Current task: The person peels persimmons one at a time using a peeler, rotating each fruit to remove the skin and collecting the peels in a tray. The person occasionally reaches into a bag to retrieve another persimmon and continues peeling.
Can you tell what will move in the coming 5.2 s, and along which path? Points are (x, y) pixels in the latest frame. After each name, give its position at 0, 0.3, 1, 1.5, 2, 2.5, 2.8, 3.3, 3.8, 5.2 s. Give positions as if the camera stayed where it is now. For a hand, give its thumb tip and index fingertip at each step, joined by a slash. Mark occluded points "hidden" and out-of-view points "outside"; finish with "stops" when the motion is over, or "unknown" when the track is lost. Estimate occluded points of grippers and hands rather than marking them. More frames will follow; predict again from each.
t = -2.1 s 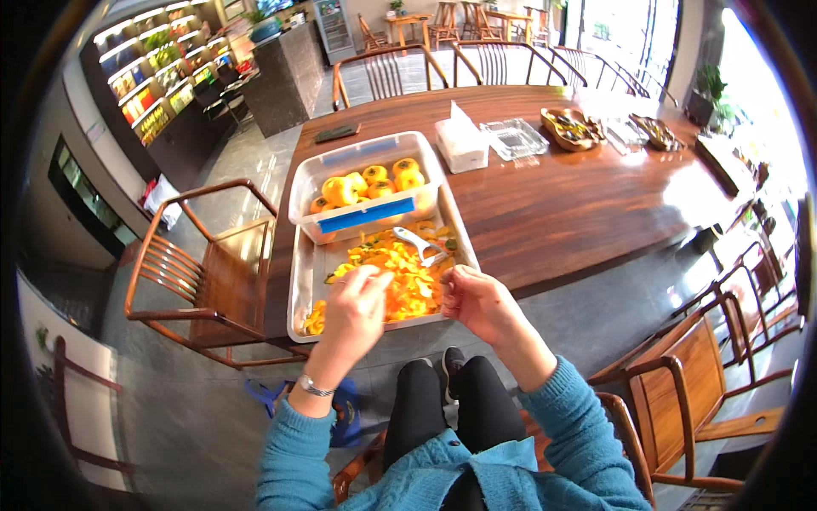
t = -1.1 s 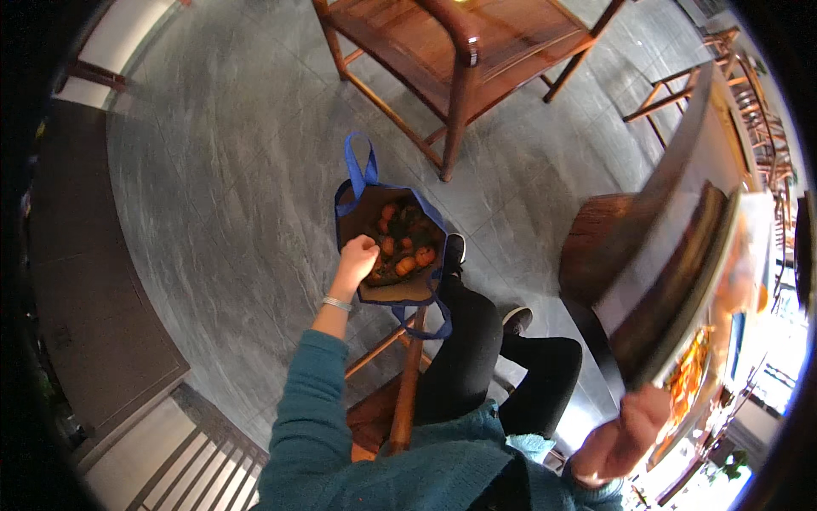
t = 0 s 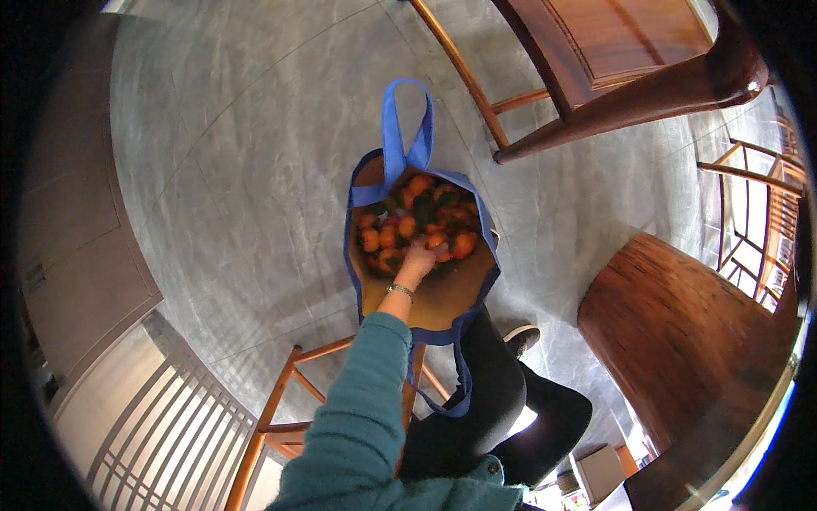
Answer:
orange persimmon with leafy stem: hidden hidden hidden hidden hidden (412, 211) (413, 267) outside outside outside
orange persimmon: (437, 241) (435, 246) (441, 282) (440, 269) (440, 263) (440, 263) (440, 263) hidden hidden hidden
green persimmon leaf: hidden hidden hidden hidden hidden hidden (419, 225) hidden hidden (685, 499)
left hand: (441, 248)/(430, 235) (430, 254)/(425, 239) (420, 273)/(446, 243) (431, 260)/(426, 249) (428, 197)/(424, 183) (404, 213)/(396, 199) (400, 270)/(417, 234) outside unknown
right hand: (652, 508)/(656, 501) (657, 497)/(660, 493) (636, 501)/(640, 502) (655, 499)/(660, 488) (669, 496)/(674, 484) (647, 496)/(662, 488) outside outside outside outside

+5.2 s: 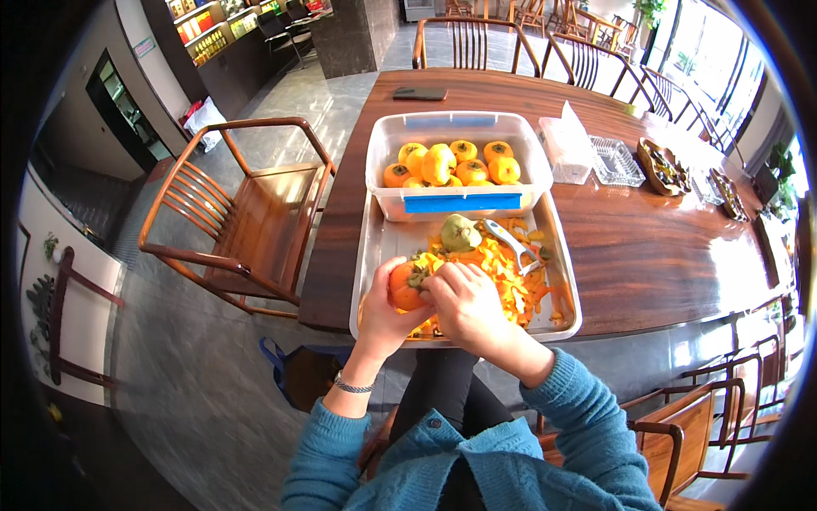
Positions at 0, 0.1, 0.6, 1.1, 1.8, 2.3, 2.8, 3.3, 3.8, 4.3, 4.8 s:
left hand: (438, 304)/(407, 260) (438, 304)/(409, 261) (437, 311)/(412, 261) (434, 306)/(400, 261) (436, 308)/(412, 263) (438, 307)/(413, 265) (441, 314)/(422, 272) (442, 311)/(418, 267) (439, 311)/(411, 265) stops
right hand: (433, 302)/(432, 287) (435, 299)/(435, 286) (438, 289)/(443, 280) (447, 284)/(447, 277) (446, 279)/(440, 265) (450, 274)/(449, 266) (429, 298)/(432, 288) (434, 282)/(435, 273) (439, 272)/(443, 267) (433, 272)/(435, 269) (432, 279)/(437, 277)

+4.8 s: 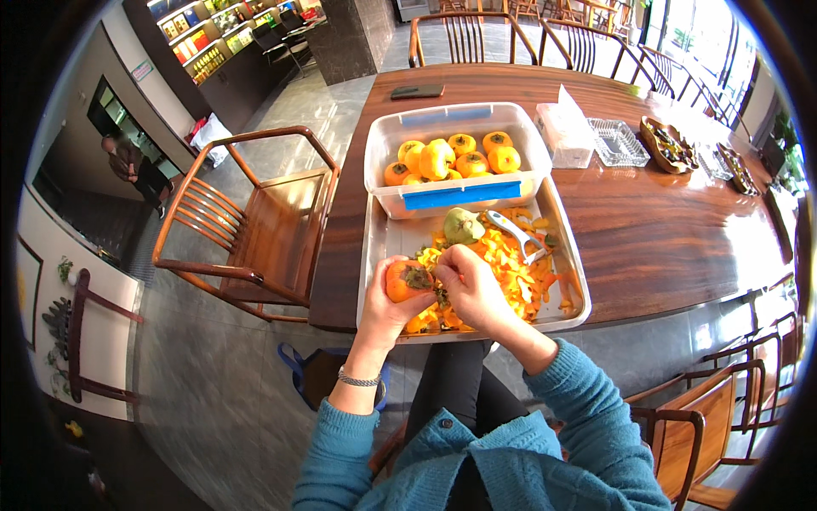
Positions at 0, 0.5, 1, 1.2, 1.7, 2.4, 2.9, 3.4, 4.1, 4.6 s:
light blue Y-shaped peeler: (517, 234) (517, 234) (517, 234) (517, 234) (517, 234) (517, 234) (517, 234) (517, 234) (514, 234) (528, 198)
orange persimmon with leafy stem: (408, 281) (405, 282) (409, 287) (418, 285) (410, 286) (423, 301) (420, 297) (409, 288) (417, 271) (441, 252)
left hand: (437, 298)/(411, 261) (435, 297)/(405, 259) (430, 306)/(415, 265) (438, 308)/(419, 266) (438, 305)/(406, 261) (443, 328)/(431, 273) (440, 324)/(421, 270) (432, 313)/(405, 262) (386, 241)/(421, 243) (443, 257)/(439, 227)
right hand: (434, 273)/(440, 271) (431, 289)/(429, 283) (434, 286)/(435, 281) (446, 264)/(448, 259) (427, 293)/(437, 286) (436, 292)/(441, 283) (440, 277)/(441, 272) (455, 259)/(455, 249) (513, 252)/(522, 240) (520, 212)/(510, 212)

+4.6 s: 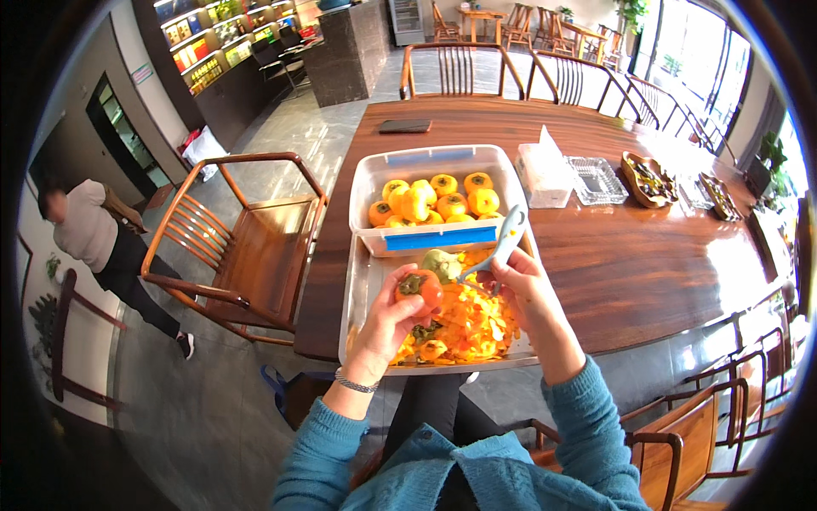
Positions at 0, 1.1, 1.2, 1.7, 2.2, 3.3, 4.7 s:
light blue Y-shaped peeler: (502, 244) (471, 262) (472, 251) (502, 238) (456, 313) (456, 313) (450, 259)
orange persimmon with leafy stem: (419, 293) (426, 328) (418, 315) (406, 314) (398, 325) (390, 318) (419, 316)
left hand: (420, 299)/(418, 268) (421, 347)/(425, 300) (419, 339)/(416, 293) (396, 311)/(401, 288) (392, 328)/(390, 300) (378, 315)/(383, 298) (407, 306)/(416, 293)
right hand: (493, 258)/(485, 257) (463, 263)/(459, 263) (460, 265)/(460, 263) (501, 253)/(493, 242) (558, 221)/(558, 221) (469, 303)/(478, 292) (445, 270)/(438, 266)

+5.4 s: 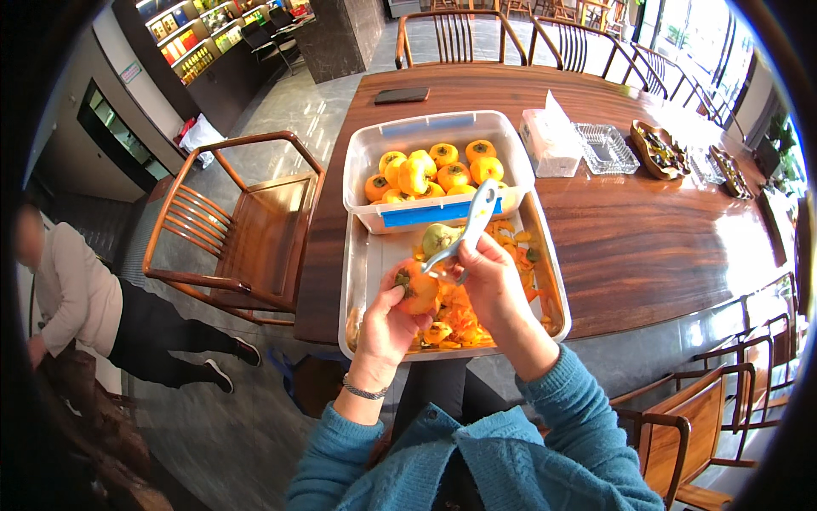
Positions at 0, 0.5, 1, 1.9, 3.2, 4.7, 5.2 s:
orange persimmon with leafy stem: (416, 289) (423, 295) (429, 302) (424, 299) (425, 294) (433, 314) (419, 289)
left hand: (396, 286)/(409, 262) (411, 295)/(421, 276) (421, 306)/(429, 276) (406, 291)/(416, 272) (401, 283)/(421, 270) (420, 315)/(434, 285) (401, 284)/(418, 267)

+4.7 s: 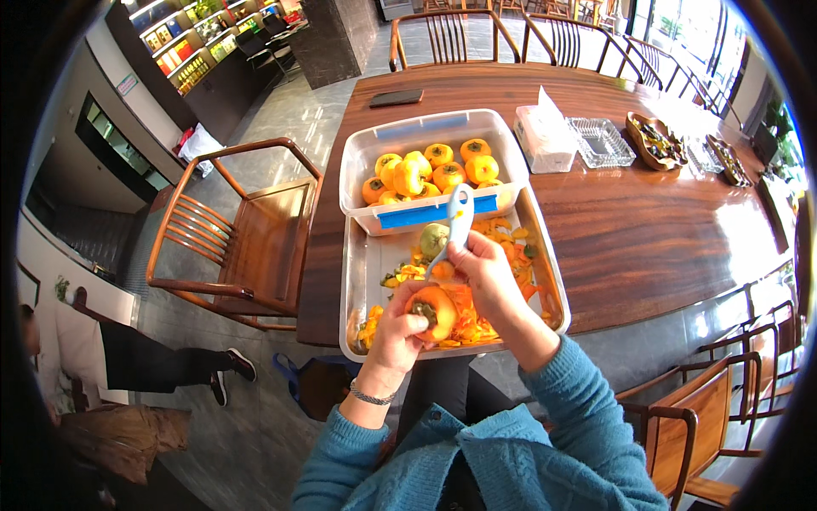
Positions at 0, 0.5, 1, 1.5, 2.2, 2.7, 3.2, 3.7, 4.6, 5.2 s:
light blue Y-shaped peeler: (456, 230) (479, 220) (479, 215) (449, 230) (458, 234) (443, 240) (455, 239) (470, 238) (481, 229) (488, 220)
orange persimmon with leafy stem: (431, 313) (417, 289) (430, 302) (439, 306) (432, 299) (430, 305) (429, 300) (427, 293) (422, 288) (421, 295)
left hand: (418, 314)/(431, 284) (399, 284)/(416, 267) (413, 306)/(428, 277) (426, 308)/(437, 277) (418, 295)/(427, 272) (421, 308)/(426, 276) (417, 307)/(422, 274) (405, 287)/(419, 267) (398, 292)/(413, 259) (410, 304)/(416, 266)
right hand: (447, 242)/(439, 242) (461, 243)/(455, 235) (462, 232)/(457, 226) (442, 247)/(437, 241) (452, 256)/(444, 244) (437, 254)/(429, 246) (452, 256)/(444, 249) (456, 258)/(449, 247) (472, 243)/(463, 236) (475, 240)/(468, 235)

